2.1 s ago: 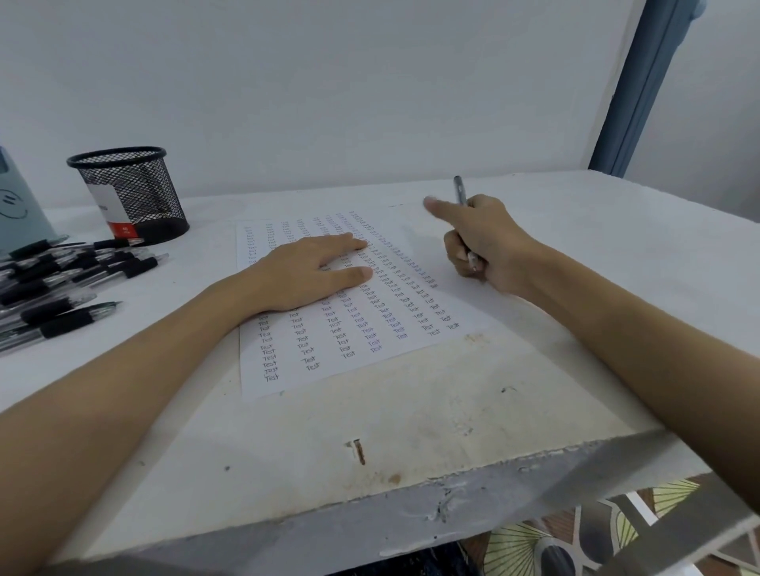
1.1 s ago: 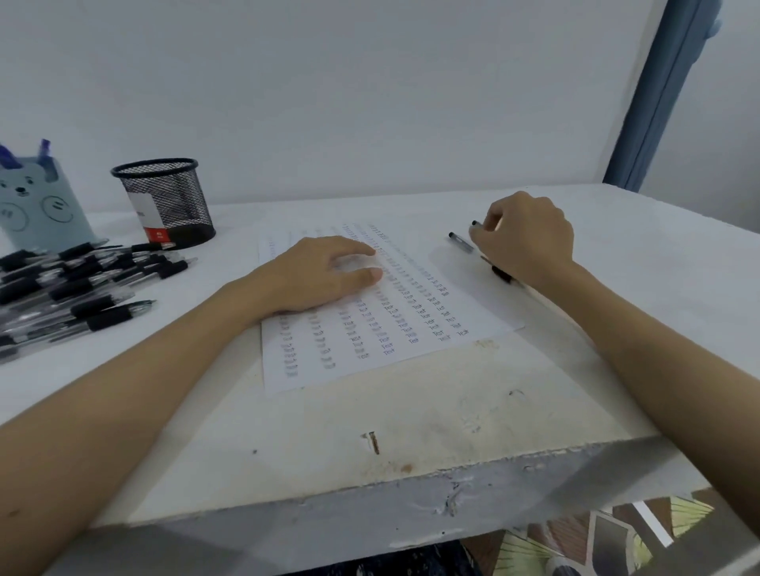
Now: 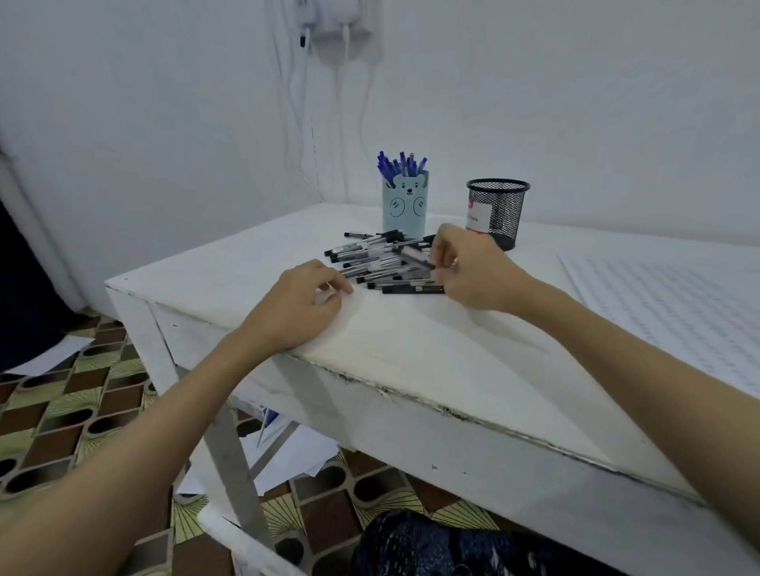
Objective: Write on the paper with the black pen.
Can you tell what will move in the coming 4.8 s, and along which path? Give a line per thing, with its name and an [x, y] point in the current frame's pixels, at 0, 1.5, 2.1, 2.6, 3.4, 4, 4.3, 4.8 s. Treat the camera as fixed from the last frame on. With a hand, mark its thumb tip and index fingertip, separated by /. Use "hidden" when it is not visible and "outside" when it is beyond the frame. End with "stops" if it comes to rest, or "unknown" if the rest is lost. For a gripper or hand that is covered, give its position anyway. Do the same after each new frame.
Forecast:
clear pen with black grip: [427, 261] outside outside outside outside outside outside outside
left hand: [336, 293]/[353, 293] [717, 316]/[715, 300] stops
right hand: [437, 270]/[432, 262] outside outside outside outside outside outside outside

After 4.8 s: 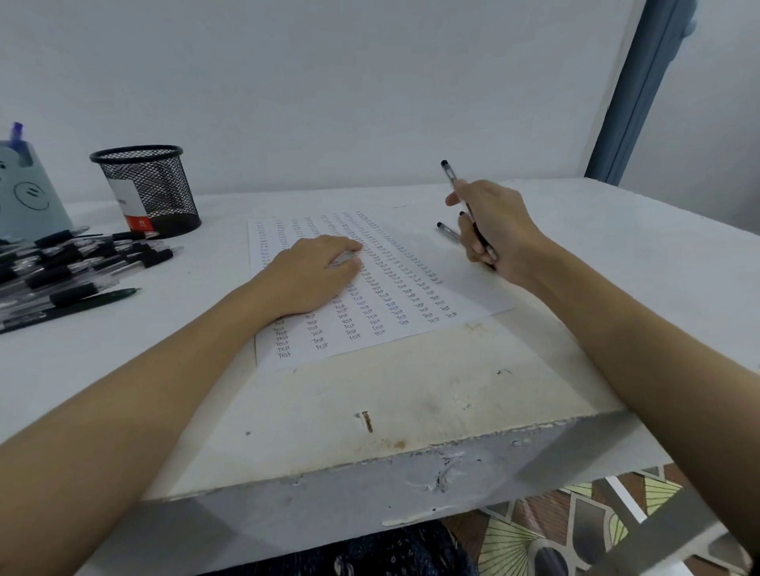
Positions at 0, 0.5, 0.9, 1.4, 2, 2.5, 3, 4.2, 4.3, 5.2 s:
clear pen with black grip: [469, 213] [485, 229] [488, 241] [486, 252] [486, 252] [486, 252] hidden hidden hidden hidden
clear pen with black grip: [52, 300] [52, 300] [52, 300] [52, 300] [89, 299] [245, 191] [453, 193] [480, 209] stops
left hand: [359, 255]/[364, 240] [359, 256]/[365, 241] [359, 253]/[365, 238] [195, 278]/[214, 278] outside [119, 290]/[142, 295] [357, 254]/[365, 256] [319, 271]/[333, 260] stops
right hand: [460, 186]/[452, 205] [478, 232]/[487, 233] [495, 219]/[502, 225] [227, 223]/[231, 233] [27, 295]/[11, 299] [180, 193]/[166, 205] [499, 105]/[465, 179] [436, 242]/[450, 254] [447, 246]/[462, 251] [450, 245]/[462, 254]

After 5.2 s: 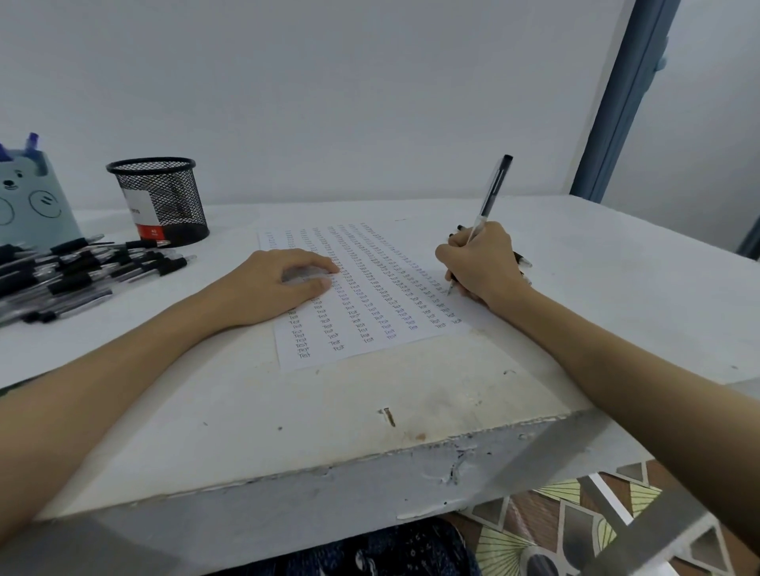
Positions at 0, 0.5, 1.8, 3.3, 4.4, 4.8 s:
clear pen with black grip: [480, 223] [481, 225] [499, 219] hidden hidden hidden
dark green pen: [12, 387] [12, 387] [12, 387] [12, 387] [354, 187] [489, 214]
left hand: [330, 278]/[342, 268] [330, 279]/[342, 268] [330, 278]/[343, 268] [313, 246]/[325, 244] [221, 292]/[243, 292] [380, 273]/[386, 258]
right hand: [453, 257]/[465, 265] [455, 256]/[455, 263] [453, 244]/[463, 250] [413, 218]/[420, 226] [341, 207]/[353, 231] [438, 234]/[441, 254]

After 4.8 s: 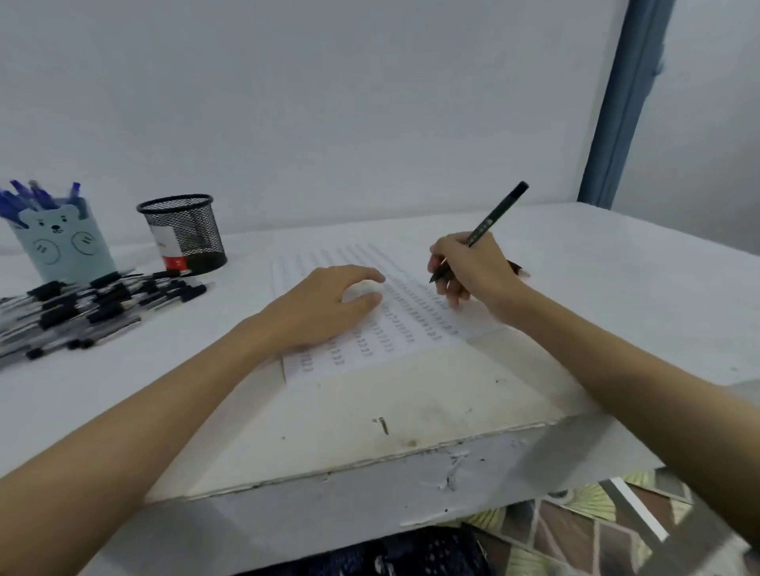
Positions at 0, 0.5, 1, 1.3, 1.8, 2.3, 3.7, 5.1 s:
dark green pen: [479, 232] [472, 245] [471, 243] [467, 244] [467, 243] [483, 236] hidden hidden
left hand: [382, 291]/[389, 276] [390, 303]/[401, 287] [390, 302]/[400, 287] [390, 302]/[400, 288] [391, 302]/[401, 288] [390, 302]/[400, 290] outside [75, 412]/[103, 401]
right hand: [435, 252]/[439, 270] [447, 281]/[462, 277] [451, 281]/[465, 275] [451, 282]/[465, 277] [455, 279]/[465, 276] [442, 264]/[453, 274] outside [189, 356]/[198, 371]

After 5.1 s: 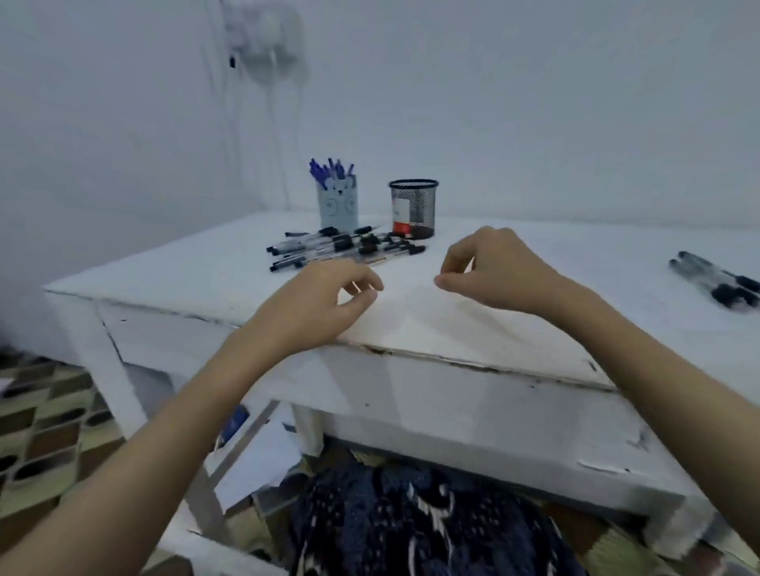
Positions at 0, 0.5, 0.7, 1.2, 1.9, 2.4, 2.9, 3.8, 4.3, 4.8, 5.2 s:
clear pen with black grip: hidden [343, 246] [339, 251] [430, 203] [646, 191] [674, 216] [665, 223] [661, 222] [661, 223] [655, 234] [660, 238]
sheet of paper with handwriting: [600, 279] [600, 279] [600, 279] [600, 279] [600, 279] [546, 266] [541, 267] [541, 267] [541, 267] [527, 272] [526, 274]
left hand: [375, 289]/[384, 290] [321, 282]/[332, 282] [321, 282]/[333, 281] [380, 259]/[390, 262] [538, 264]/[542, 254] [541, 252]/[543, 244] [548, 271]/[555, 259] [549, 269]/[555, 260] [549, 268]/[555, 259] [528, 280]/[543, 266] [526, 287]/[545, 272]
right hand: [437, 276]/[441, 287] [364, 247]/[352, 241] [359, 247]/[350, 242] [443, 223]/[433, 216] [641, 144]/[625, 198] [617, 228]/[618, 261] [630, 258]/[644, 262] [634, 258]/[647, 259] [636, 257]/[645, 261] [638, 213]/[629, 231] [626, 221]/[621, 243]

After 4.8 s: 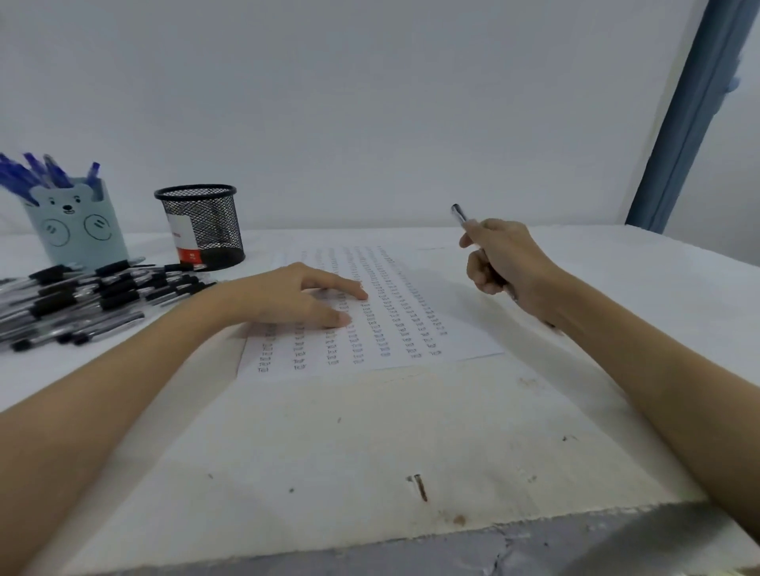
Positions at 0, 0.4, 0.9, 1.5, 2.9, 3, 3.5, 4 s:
clear pen with black grip: [484, 255] [496, 259] [511, 291] [525, 308] stops
clear pen with black grip: hidden hidden hidden hidden [413, 230] [440, 241] [437, 255] [484, 258]
left hand: [356, 324]/[376, 299] [355, 334]/[377, 307] [364, 324]/[374, 298] [157, 334]/[181, 318] [283, 310]/[295, 305] [323, 305]/[330, 297] [354, 311]/[354, 291] [351, 313]/[354, 291]
right hand: [466, 224]/[461, 247] [456, 235]/[454, 260] [487, 277]/[504, 270] [441, 240]/[450, 244] [420, 142]/[419, 204] [448, 161]/[455, 208] [432, 203]/[404, 273] [426, 280]/[437, 308]

